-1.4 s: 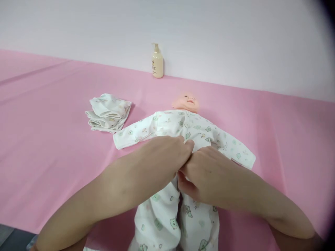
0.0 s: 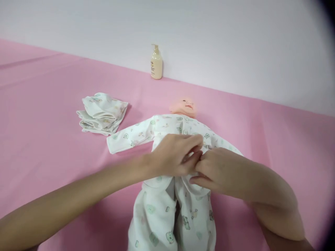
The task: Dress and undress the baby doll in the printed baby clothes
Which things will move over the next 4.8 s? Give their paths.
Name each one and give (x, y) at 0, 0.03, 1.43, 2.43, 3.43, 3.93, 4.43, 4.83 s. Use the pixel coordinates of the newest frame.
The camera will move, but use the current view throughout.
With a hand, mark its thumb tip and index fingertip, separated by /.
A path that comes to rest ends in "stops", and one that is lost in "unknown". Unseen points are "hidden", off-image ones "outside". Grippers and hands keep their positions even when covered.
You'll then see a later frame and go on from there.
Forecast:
printed baby shirt: (177, 138) (177, 137) (180, 150) stops
left hand: (195, 151)/(193, 156) (200, 148)/(197, 152) (176, 120)/(180, 123) (181, 118)/(178, 122) (184, 121)/(184, 123) (179, 118)/(182, 121) (182, 118)/(183, 121) (183, 118)/(189, 117)

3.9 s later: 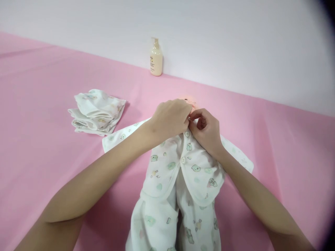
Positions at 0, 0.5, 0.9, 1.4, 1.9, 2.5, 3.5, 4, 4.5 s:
left hand: (181, 119)/(184, 122) (185, 118)/(186, 122) (186, 118)/(192, 117) (185, 116)/(192, 118) (189, 115)/(196, 118) (181, 130)/(189, 130) (186, 128)/(193, 128) (189, 128)/(196, 128) (187, 139)/(195, 135)
right hand: (192, 123)/(190, 120) (192, 123)/(191, 120) (192, 122)/(195, 122) (194, 122)/(193, 116) (200, 121)/(202, 116) (192, 137)/(189, 138) (192, 137)/(191, 139) (191, 136)/(191, 139) (193, 146)/(206, 158)

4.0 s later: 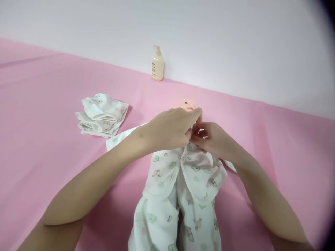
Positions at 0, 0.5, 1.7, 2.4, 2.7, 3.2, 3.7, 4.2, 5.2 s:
left hand: (189, 129)/(195, 129) (187, 140)/(195, 136) (176, 160)/(193, 154) (174, 159)/(190, 155) (175, 157)/(185, 152) (171, 156)/(181, 155) (173, 157)/(186, 152) (176, 156)/(188, 151) (186, 133)/(195, 133)
right hand: (191, 137)/(191, 140) (192, 147)/(205, 158) (184, 164)/(184, 168) (184, 165)/(183, 168) (187, 167)/(191, 170) (190, 164)/(190, 169) (187, 163)/(184, 168) (187, 164)/(188, 171) (192, 140)/(195, 145)

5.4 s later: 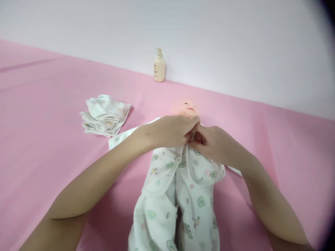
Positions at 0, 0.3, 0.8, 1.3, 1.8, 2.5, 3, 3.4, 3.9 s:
printed baby shirt: (178, 152) (178, 152) (183, 146) (184, 145) (180, 143) (182, 205) stops
printed baby pants: (175, 209) (175, 209) (175, 209) (175, 209) (175, 209) (180, 231) outside outside outside
left hand: (187, 134)/(195, 132) (185, 135)/(193, 136) (161, 115)/(174, 113) (175, 127)/(175, 130) unknown
right hand: (194, 141)/(199, 144) (196, 139)/(204, 148) (211, 135)/(201, 138) (226, 137)/(224, 135) (224, 130)/(225, 130) (190, 169)/(195, 157) (206, 245)/(204, 218) outside/(211, 229) outside

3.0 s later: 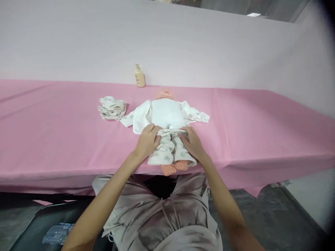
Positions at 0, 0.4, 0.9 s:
left hand: (157, 135)/(162, 132) (169, 151)/(162, 136) (166, 148)/(159, 146)
right hand: (181, 135)/(180, 131) (177, 146)/(183, 131) (177, 146)/(184, 147)

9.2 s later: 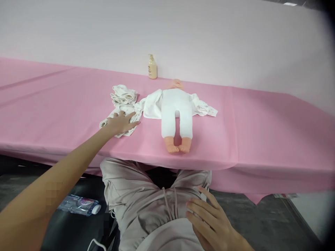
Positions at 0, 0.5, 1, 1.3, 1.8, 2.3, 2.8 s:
printed baby shirt: (170, 103) (170, 103) (171, 104) (165, 104) (162, 103) (164, 104) (166, 104)
left hand: (140, 120)/(135, 112) (139, 115)/(130, 107) (150, 116)/(141, 110) (142, 113)/(140, 108) (127, 106)/(124, 109) (124, 107)/(121, 109) (136, 98)/(134, 99)
right hand: (198, 217)/(187, 216) (207, 208)/(195, 207) (183, 132)/(177, 135) (162, 101)/(162, 103) (162, 95)/(163, 98) (159, 99)/(158, 94) (158, 94)/(159, 92)

